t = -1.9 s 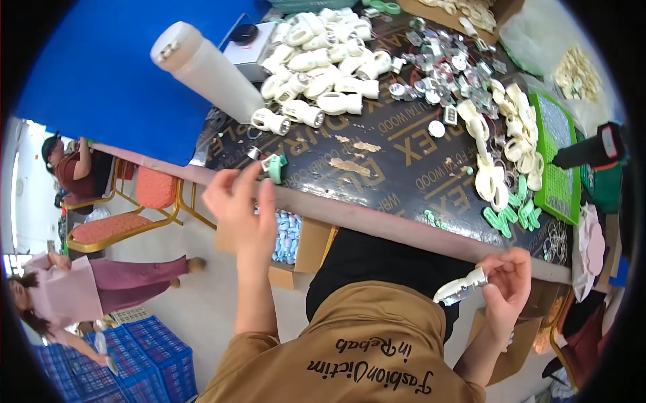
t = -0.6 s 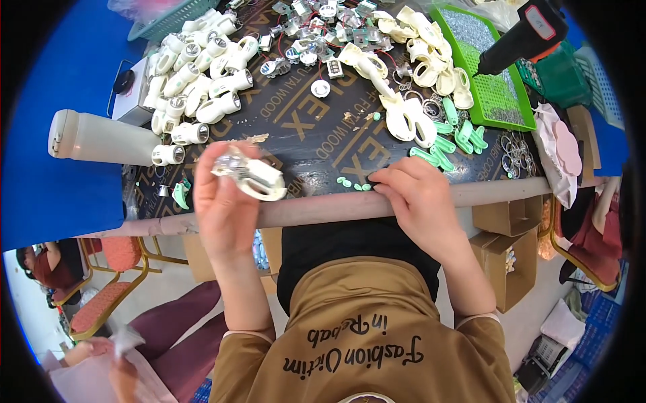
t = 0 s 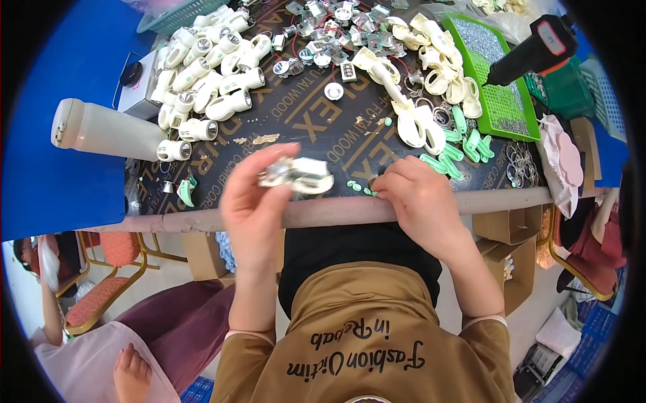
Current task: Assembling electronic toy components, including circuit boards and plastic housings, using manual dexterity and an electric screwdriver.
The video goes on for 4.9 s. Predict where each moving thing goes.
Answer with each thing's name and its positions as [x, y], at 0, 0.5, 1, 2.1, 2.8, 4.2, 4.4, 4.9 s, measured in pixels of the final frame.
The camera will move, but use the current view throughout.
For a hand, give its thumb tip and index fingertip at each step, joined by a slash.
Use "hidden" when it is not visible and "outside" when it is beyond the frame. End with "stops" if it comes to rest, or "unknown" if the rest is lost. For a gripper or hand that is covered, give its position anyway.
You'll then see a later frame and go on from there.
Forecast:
white flashlight housing with electronics: [298, 175] [355, 161] [355, 159] [351, 161] [358, 166] stops
small green button: [374, 192] [397, 179] [360, 171] hidden hidden hidden hidden hidden
left hand: [284, 187]/[271, 153] [346, 182]/[333, 158] [350, 185]/[343, 169] [339, 184]/[328, 161] [343, 188]/[337, 167] [348, 190]/[341, 168] unknown
right hand: [391, 193]/[385, 189] [401, 185]/[403, 177] [376, 179]/[376, 168] [400, 210]/[395, 191] [480, 114]/[475, 90] [415, 96]/[414, 84] [408, 86]/[411, 77] [432, 76]/[435, 79]

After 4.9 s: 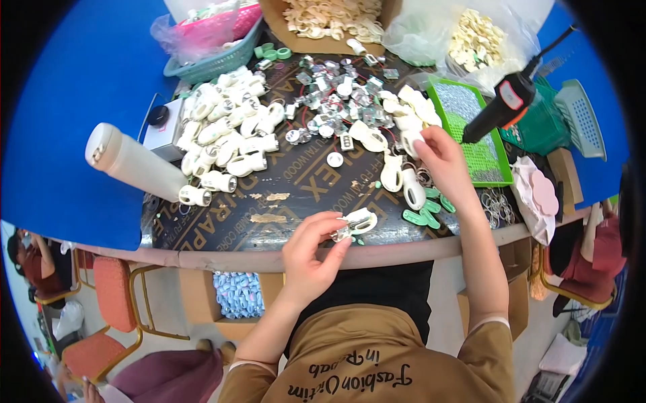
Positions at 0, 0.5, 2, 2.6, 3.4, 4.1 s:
white plastic housing cover: [412, 143] [408, 144] [396, 251] [361, 216] [351, 219] [355, 226]
left hand: [348, 239]/[343, 222] [349, 238]/[345, 221] [335, 232]/[322, 208] [337, 236]/[325, 209] [340, 238]/[326, 208] [343, 241]/[341, 218]
right hand: [416, 143]/[419, 144] [413, 160]/[421, 153] [409, 260]/[408, 240] [384, 217]/[379, 202] [369, 220]/[364, 207] [365, 240]/[358, 212]

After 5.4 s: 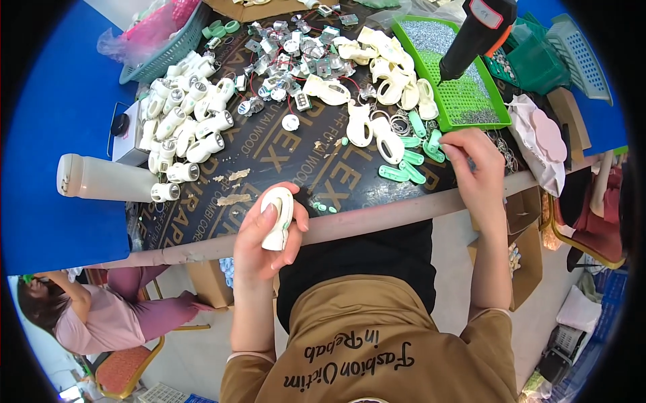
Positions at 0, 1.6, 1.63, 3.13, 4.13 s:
white flashlight housing with electronics: [277, 218] [311, 190] [311, 190] [297, 233] [307, 240]
white plastic housing cover: [275, 217] [307, 189] [308, 189] [295, 232] [305, 240]
metal key ring with chain: hidden [373, 170] [373, 170] [339, 213] hidden
left hand: [264, 203]/[294, 187] [333, 188]/[319, 152] [334, 190]/[319, 153] [271, 237]/[315, 195] [284, 245]/[330, 197]
right hand: [452, 146]/[452, 140] [399, 158]/[379, 166] [397, 157]/[377, 165] [351, 225]/[347, 213] [340, 230]/[338, 228]

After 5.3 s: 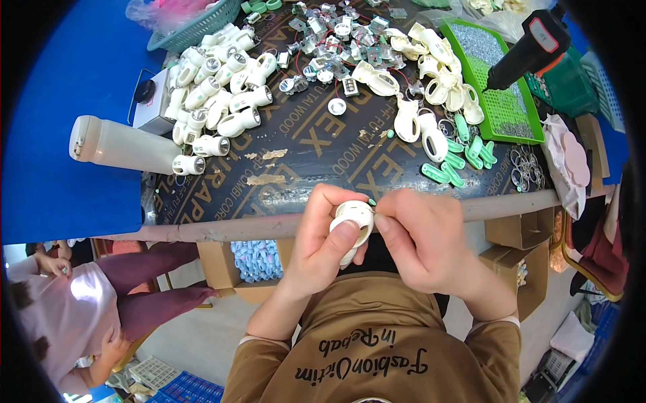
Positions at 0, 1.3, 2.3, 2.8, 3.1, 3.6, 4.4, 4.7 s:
white flashlight housing with electronics: [352, 227] [379, 218] [397, 216] [329, 165] [182, 67] hidden hidden hidden
white plastic housing cover: [350, 226] [377, 217] [396, 215] [328, 163] [182, 67] hidden hidden hidden
left hand: [352, 224]/[359, 200] [375, 227]/[371, 202] [400, 236]/[393, 201] [331, 184]/[319, 149] [184, 78]/[168, 66] [238, 48]/[225, 48] [238, 52]/[225, 44] [234, 54]/[230, 37]
right hand: [383, 225]/[388, 225] [385, 233]/[388, 199] [404, 225]/[394, 187] [402, 211]/[403, 168] [395, 212]/[399, 177] [396, 208]/[396, 184] [389, 212]/[385, 199] [408, 221]/[401, 208]

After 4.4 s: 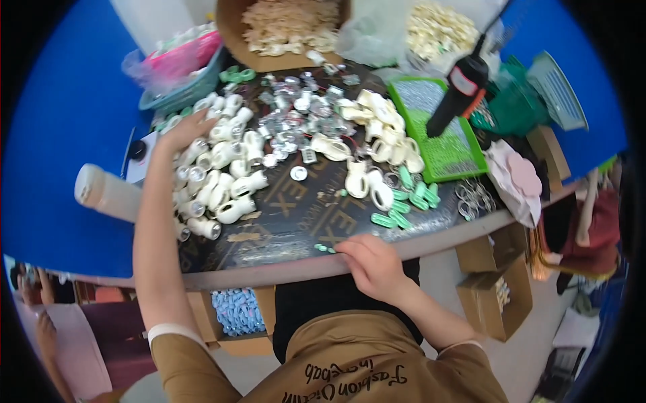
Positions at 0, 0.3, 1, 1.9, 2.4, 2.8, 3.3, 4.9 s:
mint green plastic clip: hidden hidden hidden [339, 118] [351, 98] [284, 182] [147, 267] hidden
left hand: [216, 122]/[205, 111] [213, 124]/[209, 107] [305, 183]/[314, 150] [329, 117]/[332, 114] [341, 95]/[341, 99] [272, 196]/[273, 191] [146, 274]/[143, 270] [234, 86]/[235, 81]
right hand: [348, 258]/[342, 248] [365, 263]/[355, 253] [392, 162]/[383, 149] [379, 136]/[373, 122] [411, 186]/[404, 170] [435, 218]/[429, 207] [447, 219]/[443, 213] [439, 222]/[434, 213]

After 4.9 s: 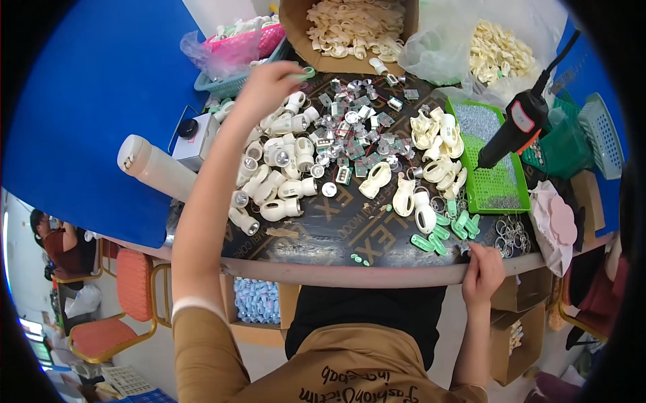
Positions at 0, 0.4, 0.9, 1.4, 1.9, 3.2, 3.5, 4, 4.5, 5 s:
mint green plastic clip: [301, 75] [180, 239] [184, 241] [189, 244] [189, 244] [189, 244] [189, 244] [189, 244] hidden hidden
mint green plastic clip: [422, 243] [422, 243] [422, 243] [422, 243] [419, 242] [418, 238] [412, 247] [409, 249] [409, 249] hidden
light blue plastic basket: [602, 136] [602, 136] [602, 136] [602, 136] [602, 136] [602, 136] [602, 136] [601, 129] [615, 164] [454, 290]
left hand: [291, 83]/[292, 78] [177, 240]/[177, 229] [189, 240]/[188, 234] [250, 243]/[252, 225] [294, 243]/[298, 235] [318, 251]/[322, 243] [341, 245]/[344, 236] [334, 244]/[338, 238] [330, 246]/[334, 241] [259, 249]/[261, 243]
right hand: [472, 251]/[469, 243] [474, 251]/[470, 243] [472, 253]/[470, 244] [474, 251]/[471, 242] [433, 255]/[433, 242] [429, 252]/[431, 246] [426, 252]/[429, 248] [598, 146]/[606, 134] unknown

